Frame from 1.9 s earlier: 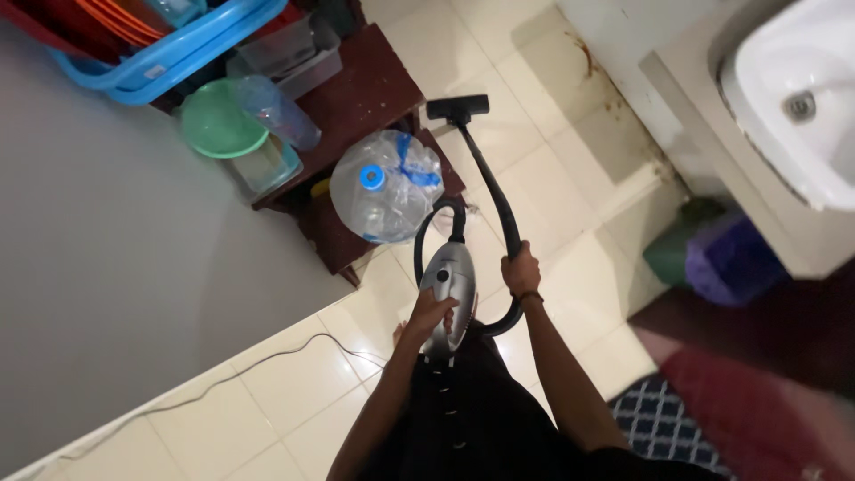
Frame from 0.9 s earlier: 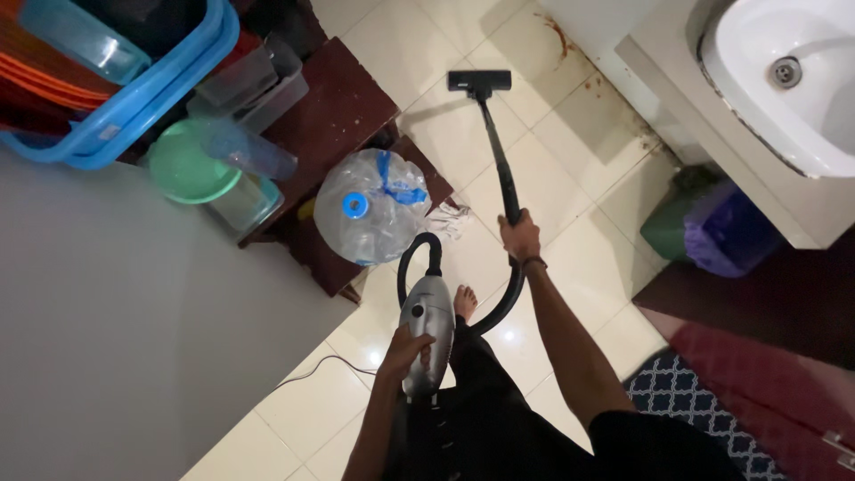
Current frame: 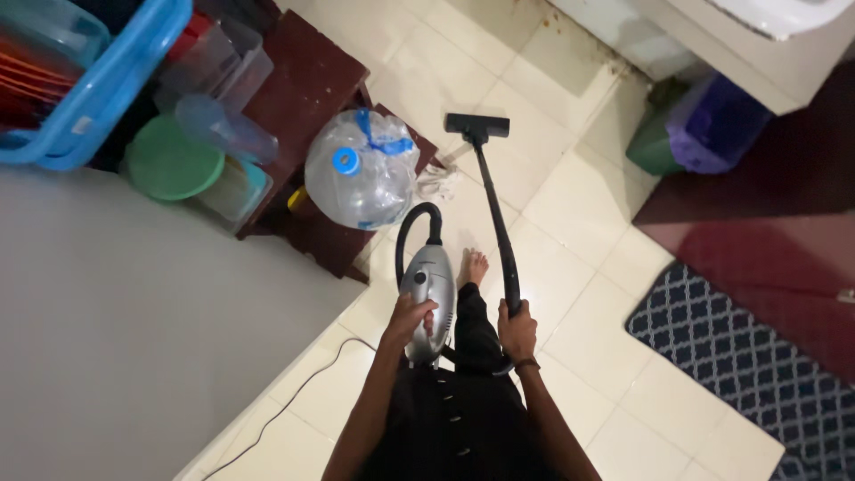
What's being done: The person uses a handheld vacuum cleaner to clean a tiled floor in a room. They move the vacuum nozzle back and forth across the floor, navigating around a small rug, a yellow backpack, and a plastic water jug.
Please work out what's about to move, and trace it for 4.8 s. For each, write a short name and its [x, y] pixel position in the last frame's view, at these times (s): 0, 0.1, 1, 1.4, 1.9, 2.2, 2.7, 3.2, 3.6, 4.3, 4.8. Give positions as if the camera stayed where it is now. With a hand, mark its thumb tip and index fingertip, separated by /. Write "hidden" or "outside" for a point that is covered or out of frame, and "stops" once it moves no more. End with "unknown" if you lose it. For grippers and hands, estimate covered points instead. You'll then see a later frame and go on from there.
silver handheld vacuum cleaner with black hose and wand: [429, 290] [426, 296] [436, 290] [431, 306] [429, 325] [432, 320] [439, 322] [439, 343] [438, 354] [452, 333] [452, 346]
left hand: [435, 304]/[431, 305] [433, 308]/[429, 309] [439, 306]/[435, 306] [433, 322]/[430, 321] [431, 343]/[426, 344] [433, 339]/[430, 339] [439, 340]/[435, 341] [440, 368]/[435, 357] [439, 379]/[433, 374] [453, 357]/[448, 355] [454, 368]/[450, 366]
right hand: [501, 301]/[512, 307] [502, 301]/[513, 308] [525, 235]/[540, 237] [512, 315]/[524, 321] [518, 318]/[529, 324] [540, 270]/[553, 277] [551, 281]/[563, 289] [513, 370]/[523, 376] [515, 382]/[525, 390] [577, 298]/[589, 308] [558, 350]/[568, 358]

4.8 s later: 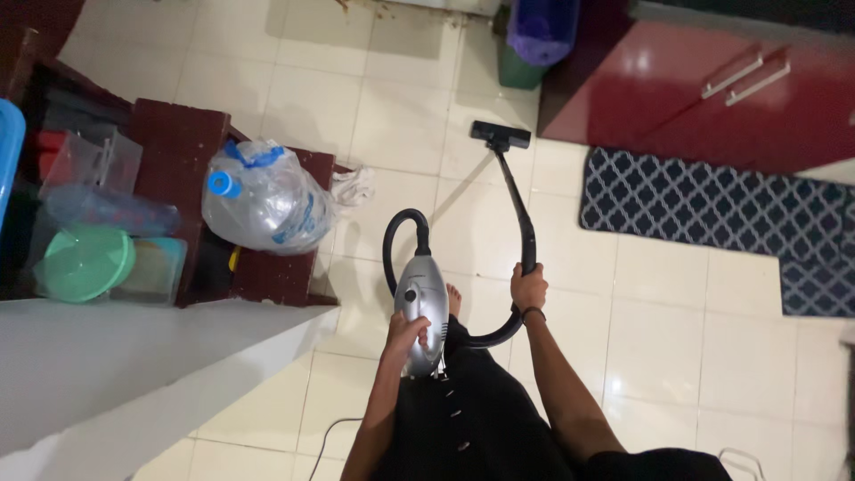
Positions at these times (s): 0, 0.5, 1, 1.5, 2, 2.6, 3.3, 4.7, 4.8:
silver handheld vacuum cleaner with black hose and wand: [421, 305] [414, 334] [411, 347] [432, 341] [440, 351] [424, 355] [402, 382] [363, 370] [359, 377]
left hand: [428, 321]/[425, 321] [420, 352]/[412, 349] [416, 368]/[413, 367] [436, 364]/[432, 360] [443, 372]/[439, 371] [428, 376]/[425, 372] [407, 399]/[403, 397] [369, 390]/[367, 390] [366, 396]/[364, 400]
right hand: [516, 264]/[530, 267] [501, 329]/[514, 335] [506, 309]/[521, 313] [525, 305]/[540, 308] [546, 290]/[560, 293] [527, 346]/[533, 349] [496, 376]/[504, 382] [418, 359]/[422, 364] [414, 381]/[417, 386]

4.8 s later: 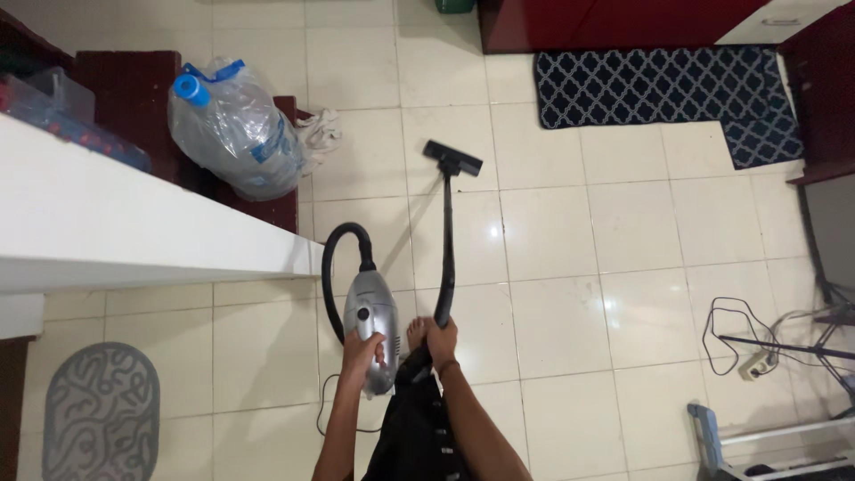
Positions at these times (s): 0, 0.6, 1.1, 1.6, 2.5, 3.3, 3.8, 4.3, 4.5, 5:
silver handheld vacuum cleaner with black hose and wand: [371, 321] [403, 347] [408, 338] [406, 312] [414, 338] [422, 362] [415, 348] [406, 318] [405, 305] [403, 298]
left hand: [383, 335]/[381, 339] [412, 362]/[408, 359] [415, 350]/[411, 348] [418, 326]/[414, 324] [428, 352]/[423, 351] [433, 381]/[429, 380] [424, 362]/[420, 363] [417, 331]/[411, 330] [418, 319]/[413, 319] [416, 314]/[413, 312]
right hand: [426, 313]/[430, 318] [493, 357]/[501, 351] [490, 305]/[499, 311] [478, 236]/[490, 240] [471, 345]/[482, 344] [491, 349]/[500, 354] [488, 343]/[497, 346] [474, 295]/[483, 295] [470, 265]/[480, 264] [464, 238]/[473, 239]

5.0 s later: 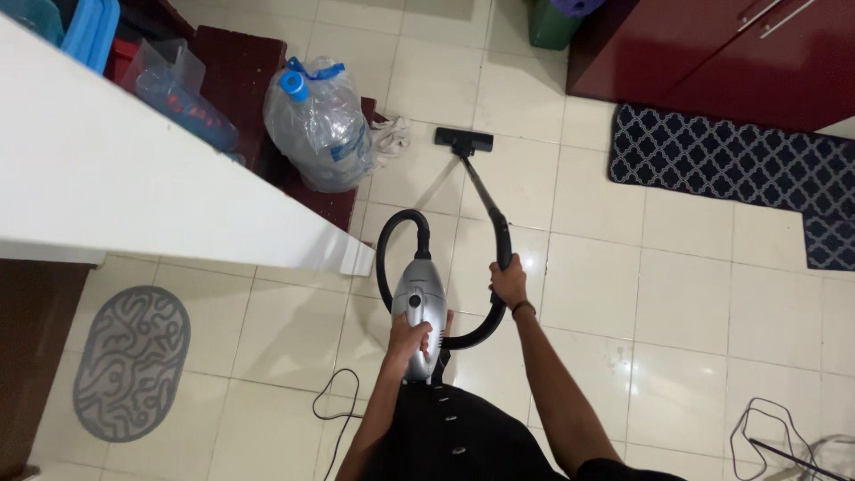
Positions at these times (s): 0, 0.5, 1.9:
silver handheld vacuum cleaner with black hose and wand: [419, 309] [418, 333] [402, 351]
left hand: [429, 327]/[427, 325] [429, 350]/[425, 347] [408, 372]/[406, 371]
right hand: [493, 263]/[501, 266] [466, 347]/[476, 345] [464, 316]/[478, 312]

